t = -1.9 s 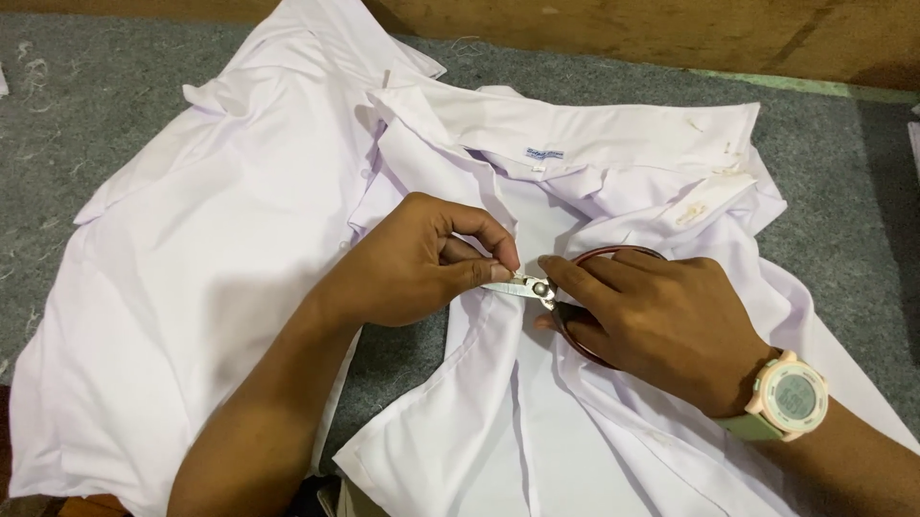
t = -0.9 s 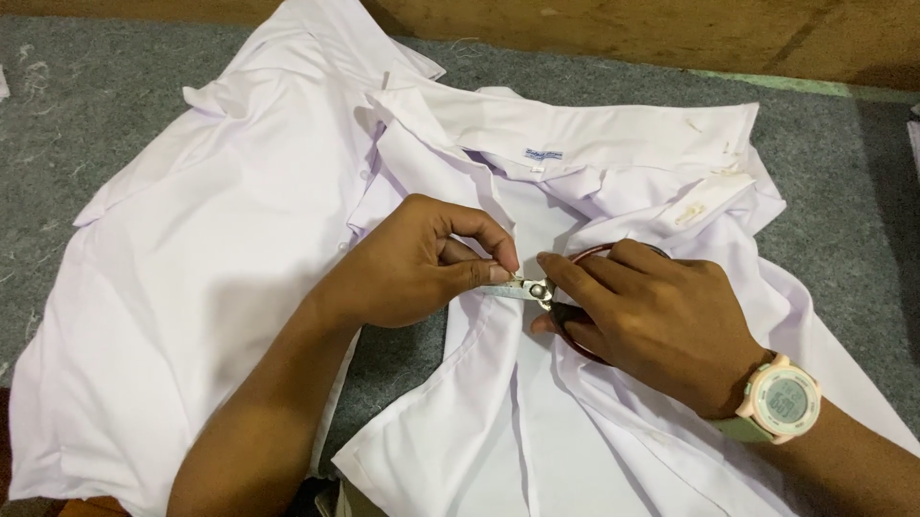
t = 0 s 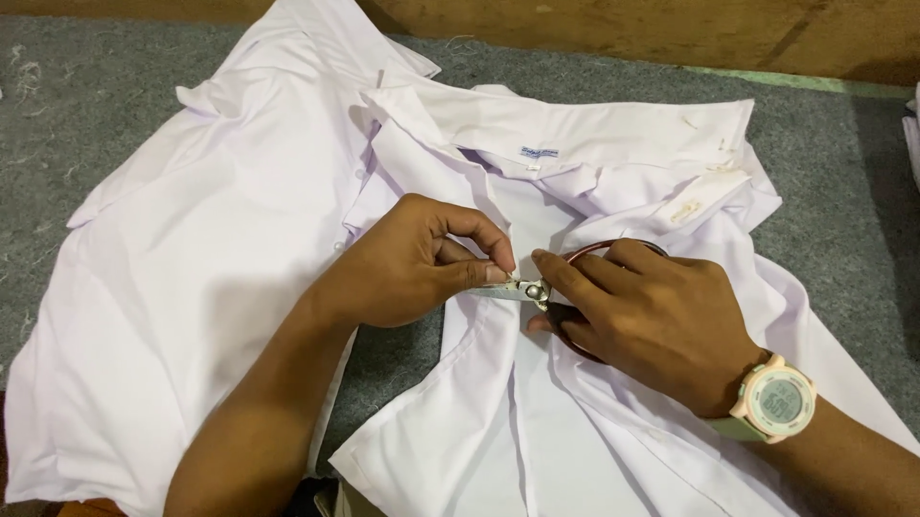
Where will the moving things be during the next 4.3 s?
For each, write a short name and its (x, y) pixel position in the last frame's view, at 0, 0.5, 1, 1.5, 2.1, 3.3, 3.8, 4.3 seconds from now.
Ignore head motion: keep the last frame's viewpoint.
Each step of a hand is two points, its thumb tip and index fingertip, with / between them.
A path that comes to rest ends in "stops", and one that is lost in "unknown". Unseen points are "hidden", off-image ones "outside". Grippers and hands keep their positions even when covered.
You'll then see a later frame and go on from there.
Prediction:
red-handled scissors: (535, 292) (536, 292) (551, 288) (559, 286) (555, 284) (562, 284) (575, 271) (574, 276)
left hand: (507, 271)/(510, 275) (507, 271)/(507, 276) (481, 253)/(493, 252) (476, 245)/(483, 240) (471, 240)/(479, 233) (470, 301)/(495, 249) (475, 262)/(481, 257) (469, 236)/(465, 246)
right hand: (541, 315)/(543, 257) (531, 320)/(539, 252) (562, 319)/(548, 250) (569, 318)/(561, 249) (566, 323)/(555, 260) (564, 321)/(562, 257) (575, 311)/(581, 240) (582, 314)/(581, 254)

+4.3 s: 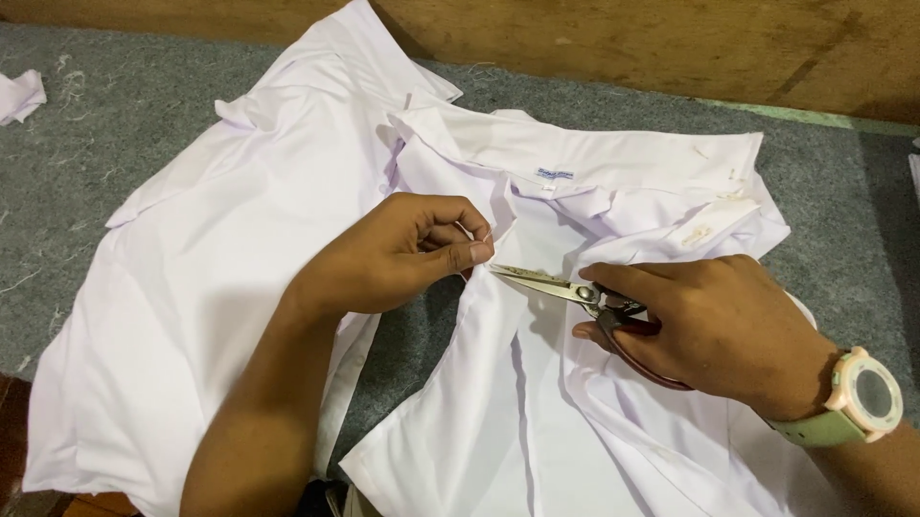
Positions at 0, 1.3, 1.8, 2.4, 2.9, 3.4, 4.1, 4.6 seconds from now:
red-handled scissors: (586, 294) (568, 303) (560, 311) (558, 316) (558, 317) (554, 323) (523, 364) (522, 359)
left hand: (489, 251)/(484, 261) (500, 267)/(491, 283) (512, 284)/(502, 295) (514, 288)/(504, 301) (517, 293)/(507, 305) (523, 296)/(509, 310) (469, 214)/(471, 215) (528, 115)/(525, 117)
right hand: (593, 332)/(593, 274) (568, 334)/(574, 269) (557, 336)/(566, 277) (548, 344)/(567, 283) (546, 344)/(569, 282) (539, 351)/(562, 286) (524, 377)/(534, 331) (520, 375)/(524, 324)

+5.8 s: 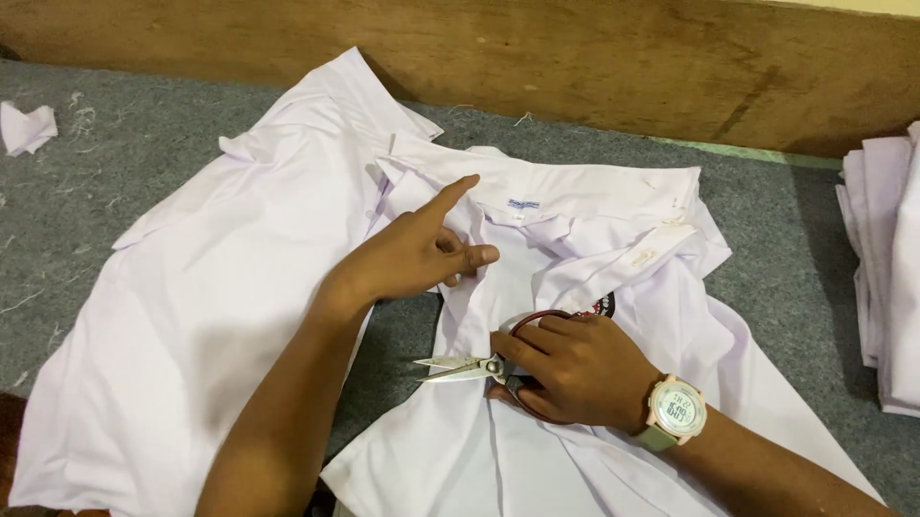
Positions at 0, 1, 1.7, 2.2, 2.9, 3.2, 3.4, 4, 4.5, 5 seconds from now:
red-handled scissors: (493, 368) (503, 375) (506, 384) (507, 401) (512, 423) (508, 436) (506, 454) (505, 489) (501, 479) (492, 477)
left hand: (495, 257)/(477, 179) (449, 258)/(487, 249) (400, 194)/(391, 175) (455, 248)/(452, 222) (499, 265)/(508, 243) (521, 291)/(534, 272) (535, 300)/(548, 274) (572, 294)/(589, 239) (475, 277)/(480, 225) (527, 237)/(512, 178)
right hand: (490, 388)/(497, 341) (496, 386)/(500, 341) (506, 397)/(502, 352) (506, 415)/(501, 368) (524, 426)/(500, 385) (515, 423)/(499, 396) (509, 429)/(494, 414) (505, 462)/(490, 444) (503, 458)/(486, 435) (498, 458)/(477, 435)

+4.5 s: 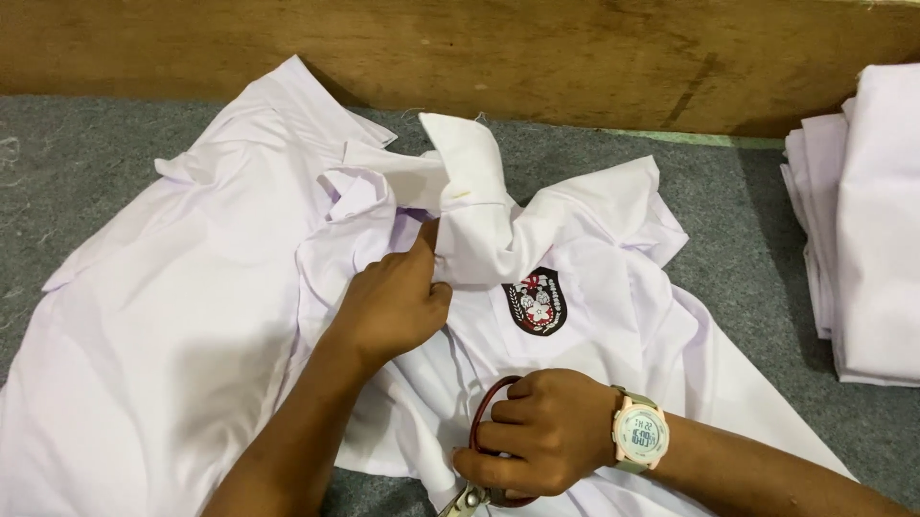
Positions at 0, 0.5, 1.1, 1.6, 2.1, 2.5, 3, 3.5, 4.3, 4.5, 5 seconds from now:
red-handled scissors: (473, 495) (465, 494) (473, 435) (490, 383) (513, 321) (511, 318) (510, 318) (510, 320) (517, 318) stops
left hand: (435, 287)/(438, 232) (480, 244)/(461, 183) (447, 237)/(460, 237) (441, 229)/(432, 253) (451, 243)/(452, 227) (452, 247)/(451, 230) (453, 253)/(454, 231) (456, 251)/(461, 232) (461, 258)/(469, 227) (465, 257)/(467, 230) (460, 253)/(462, 237)
right hand: (473, 474)/(455, 451) (470, 474)/(447, 451) (467, 454)/(456, 406) (474, 424)/(469, 370) (506, 354)/(487, 342) (514, 340)/(479, 340) (515, 342)/(481, 340) (515, 347)/(481, 342) (515, 351)/(488, 339) (514, 351)/(490, 336) (530, 343)/(491, 344)

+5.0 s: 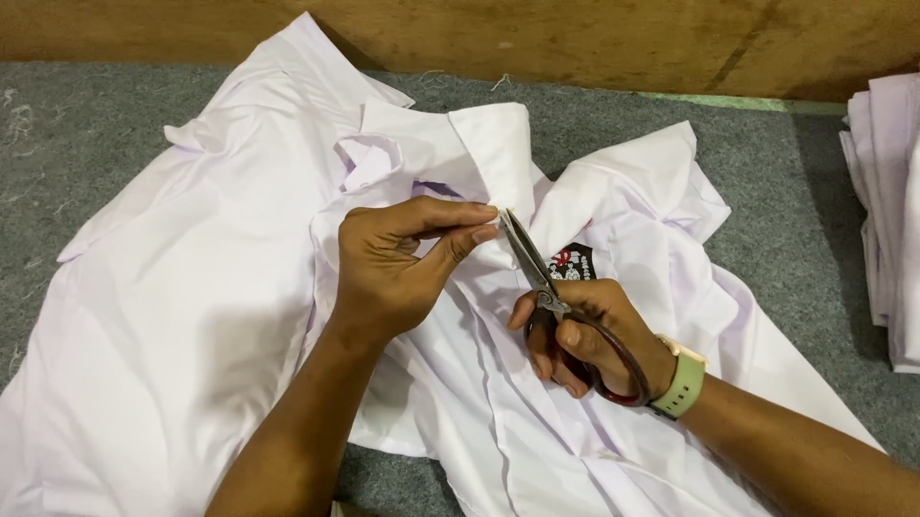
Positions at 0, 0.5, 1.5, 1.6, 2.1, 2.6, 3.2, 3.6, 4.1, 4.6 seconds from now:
left hand: (485, 229)/(488, 210) (487, 232)/(487, 209) (492, 236)/(492, 220) (492, 234)/(492, 218) (493, 237)/(494, 217) (486, 230)/(490, 200) (493, 234)/(491, 207) (498, 236)/(495, 207) (487, 230)/(483, 203) (462, 215)/(472, 193)
right hand: (560, 328)/(516, 326) (577, 314)/(510, 333) (568, 330)/(502, 329) (556, 324)/(503, 332) (548, 330)/(502, 333) (571, 311)/(505, 312) (562, 334)/(498, 343) (595, 322)/(504, 348) (586, 325)/(513, 342) (575, 312)/(511, 332)

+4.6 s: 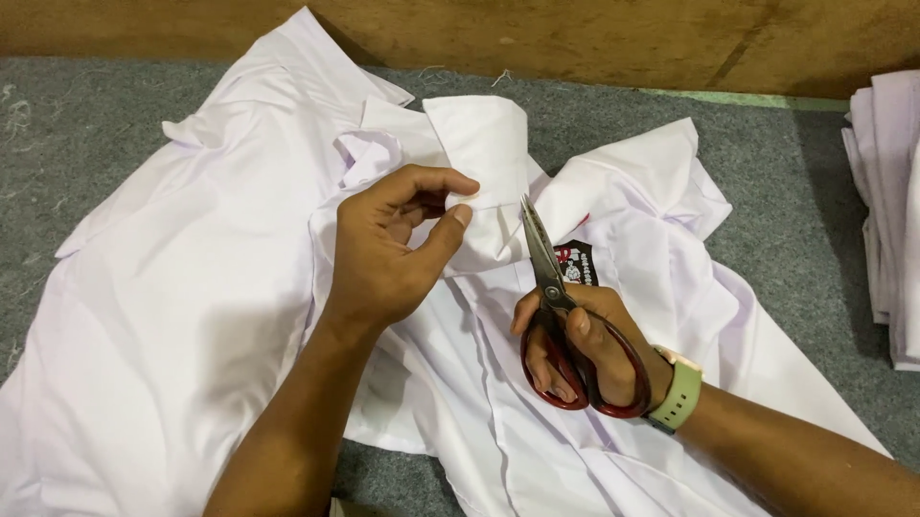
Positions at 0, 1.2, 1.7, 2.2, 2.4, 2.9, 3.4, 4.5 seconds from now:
red-handled scissors: (552, 294) (535, 295) (526, 295) (530, 297) (532, 300) (538, 304) (546, 298) (538, 320)
left hand: (461, 210)/(471, 189) (433, 195)/(440, 200) (442, 196)/(455, 197) (469, 223)/(454, 171) (474, 223)/(457, 171) (484, 228)/(459, 179) (487, 233)/(461, 182) (492, 248)/(470, 201)
right hand: (574, 308)/(510, 329) (546, 302)/(503, 332) (531, 300)/(498, 336) (538, 305)/(500, 339) (543, 309)/(500, 340) (559, 322)/(506, 343) (568, 317)/(514, 338) (553, 347)/(505, 350)

